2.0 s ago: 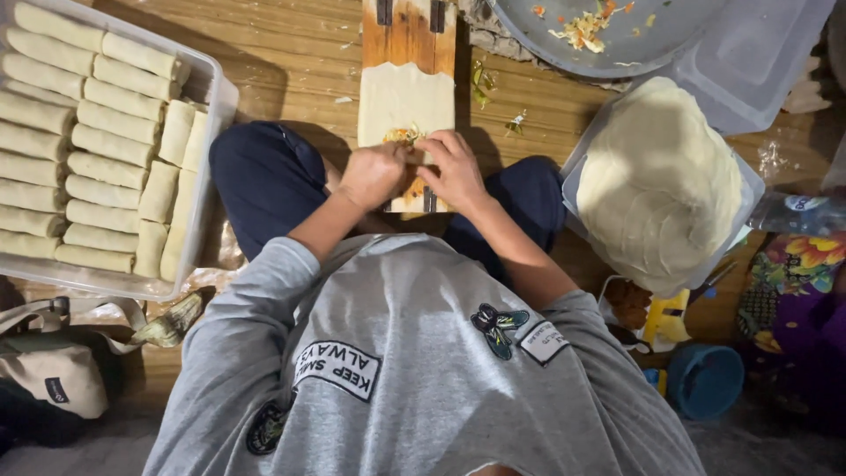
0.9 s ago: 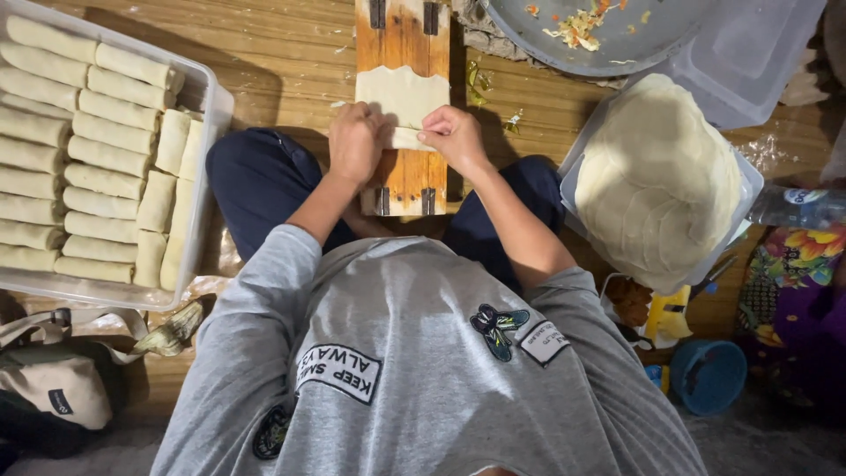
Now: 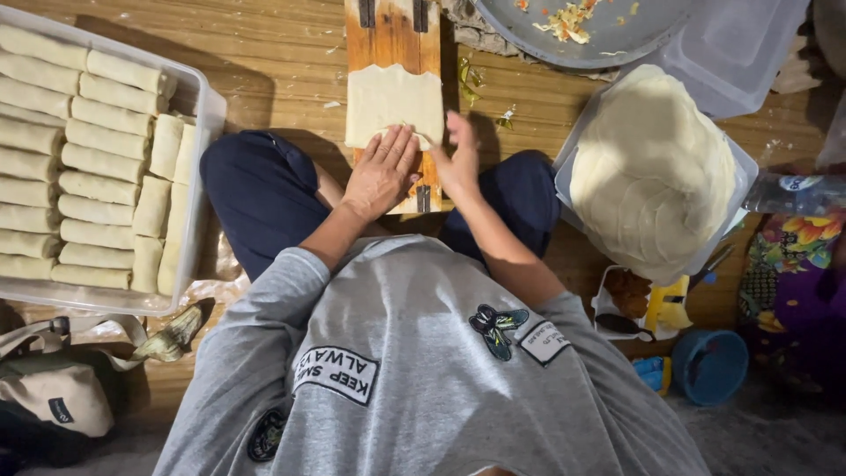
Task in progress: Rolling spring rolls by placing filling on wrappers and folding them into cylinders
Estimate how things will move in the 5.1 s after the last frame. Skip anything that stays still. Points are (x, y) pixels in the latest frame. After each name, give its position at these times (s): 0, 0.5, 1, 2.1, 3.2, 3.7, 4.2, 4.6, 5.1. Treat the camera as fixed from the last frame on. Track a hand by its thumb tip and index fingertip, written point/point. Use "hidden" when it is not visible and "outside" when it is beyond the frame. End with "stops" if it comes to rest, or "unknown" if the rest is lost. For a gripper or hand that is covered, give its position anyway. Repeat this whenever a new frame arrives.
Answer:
left hand: (418, 178)/(416, 137) (416, 168)/(420, 139) (401, 166)/(420, 129) (361, 135)/(351, 139) (392, 148)/(389, 126) (405, 155)/(395, 119) (399, 152)/(379, 107) (393, 154)/(394, 141) (382, 116)/(382, 108)
right hand: (431, 143)/(447, 115) (417, 190)/(434, 166) (404, 196)/(425, 169) (370, 143)/(373, 146) (389, 104)/(387, 75) (380, 84)/(387, 48) (415, 60)/(417, 53) (404, 164)/(406, 142) (411, 120)/(407, 117)

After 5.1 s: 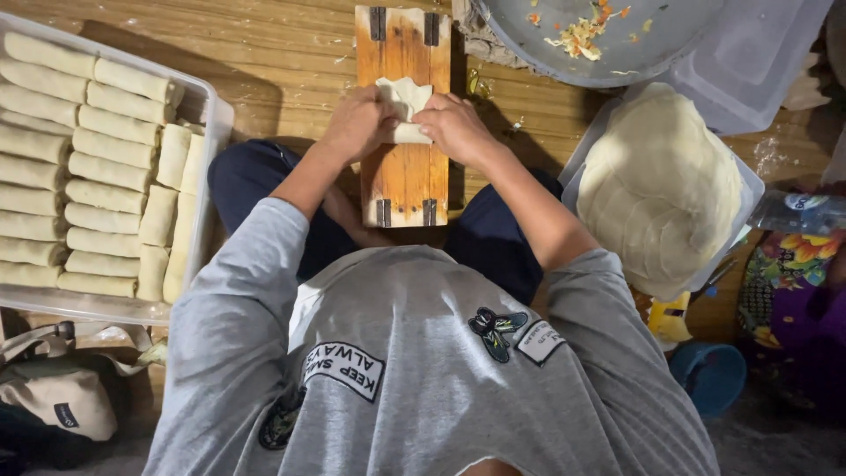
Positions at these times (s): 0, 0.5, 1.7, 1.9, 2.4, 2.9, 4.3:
spring roll wrapper with filling: (406, 114) (406, 108) (406, 97) (406, 88) (407, 84) (403, 139) (385, 164)
left hand: (395, 124)/(394, 116) (388, 131)/(403, 118) (392, 114)/(384, 90) (392, 86)/(389, 75) (393, 107)/(399, 76) (390, 134)/(383, 127) (378, 162)/(379, 145)
right hand: (423, 128)/(419, 125) (421, 143)/(415, 119) (414, 113)/(413, 96) (424, 86)/(413, 80) (415, 106)/(414, 79) (413, 139)/(425, 132) (387, 188)/(381, 153)

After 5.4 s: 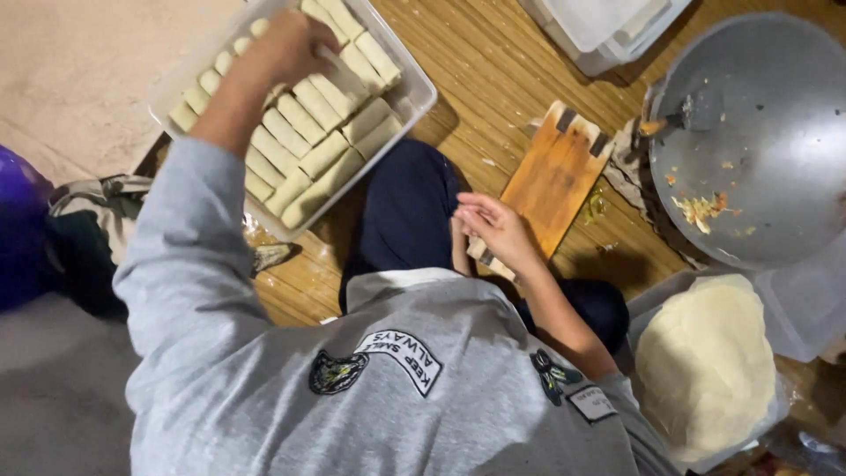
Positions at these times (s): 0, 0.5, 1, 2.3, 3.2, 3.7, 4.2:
spring roll wrapper with filling: (336, 66) (281, 16) hidden hidden hidden hidden hidden
spring roll wrapper with filling: hidden hidden hidden (732, 365) (771, 379) (792, 374) (742, 347)
left hand: (322, 72)/(333, 49) (272, 28)/(286, 21) (278, 19)/(255, 16) (607, 373)/(618, 378) (662, 348)/(668, 351) (748, 314)/(815, 311) (684, 313)/(670, 306)
right hand: (466, 216)/(460, 200) (472, 242)/(469, 234) (484, 248)/(483, 236) (800, 349)/(797, 349) (816, 347)/(830, 330) (788, 324)/(785, 324) (728, 345)/(738, 337)

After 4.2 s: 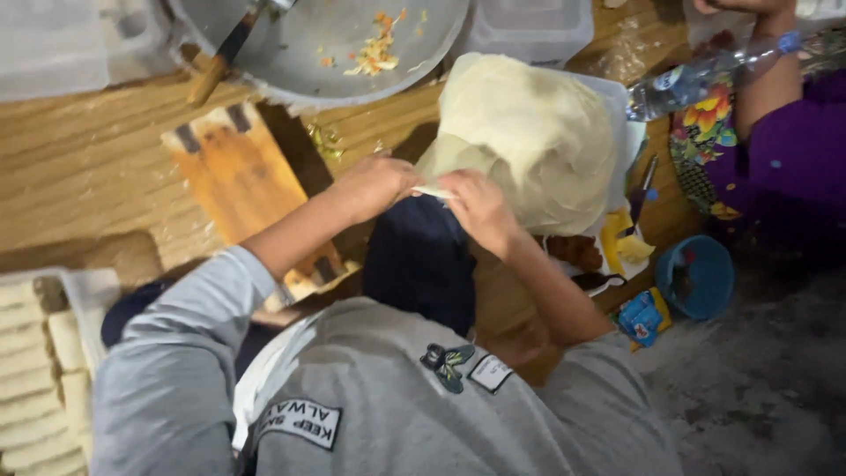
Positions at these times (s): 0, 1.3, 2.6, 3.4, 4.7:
spring roll wrapper with filling: (469, 165) (287, 241) (291, 237) (272, 247) (248, 161)
left hand: (417, 192)/(408, 195) (257, 281)/(265, 275) (258, 273)/(269, 265) (240, 269)/(238, 250) (220, 210)/(227, 171)
right hand: (443, 192)/(440, 180) (303, 171)/(285, 182) (271, 225)/(241, 193) (304, 264)/(289, 236) (292, 174)/(270, 162)

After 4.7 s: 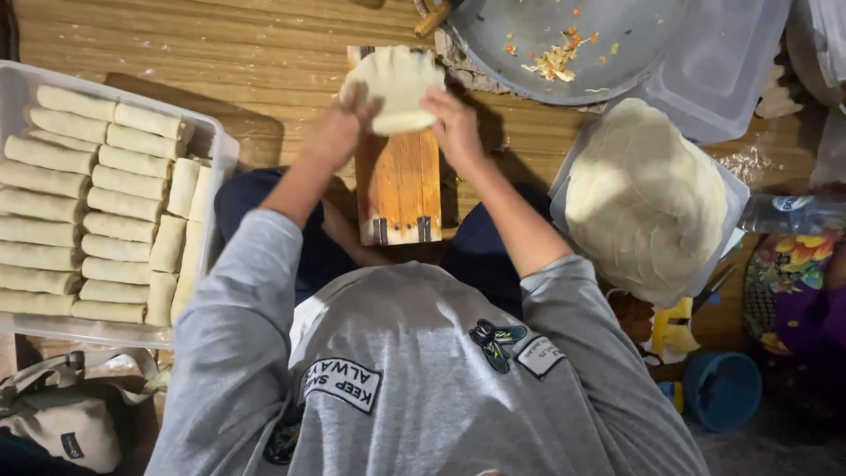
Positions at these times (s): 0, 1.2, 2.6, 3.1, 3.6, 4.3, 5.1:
spring roll wrapper with filling: (394, 90) (393, 151) stops
clump of shredded vegetable filling: (554, 62) (554, 62) (531, 59) (388, 177) stops
left hand: (354, 123)/(380, 90) (389, 197)/(364, 151) (375, 194)/(355, 154) (365, 195)/(359, 182) (380, 188)/(377, 186) (376, 189)/(380, 170) (379, 195)/(379, 173)
right hand: (430, 121)/(420, 100) (547, 77)/(545, 65) (540, 62)/(534, 57) (388, 194)/(381, 166) (399, 183)/(396, 182) stops

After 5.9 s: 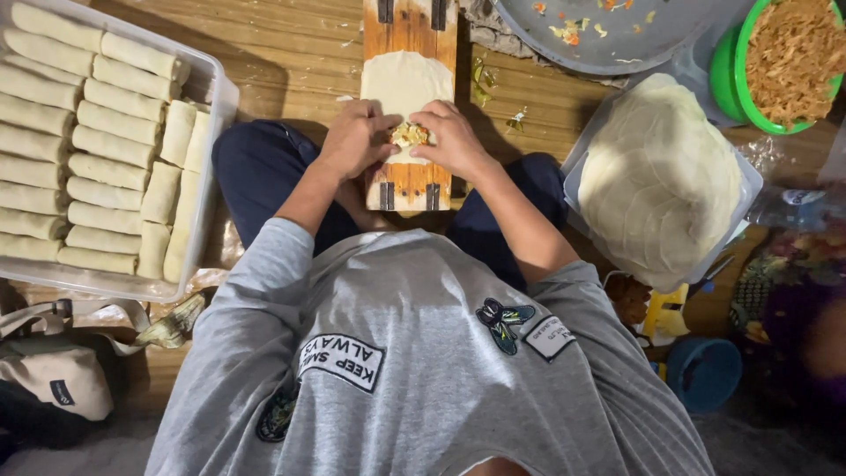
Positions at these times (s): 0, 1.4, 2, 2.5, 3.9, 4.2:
small pinch of vegetable filling: (568, 32) (581, 9) outside (418, 126) hidden hidden
left hand: (394, 152)/(400, 123) (364, 123)/(361, 110) (359, 125)/(358, 114) (356, 133)/(354, 127) (412, 146)/(415, 144) (412, 149)/(410, 130)
right hand: (413, 156)/(410, 121) outside outside (425, 122)/(411, 124) (433, 151)/(428, 134) (426, 144)/(428, 139)

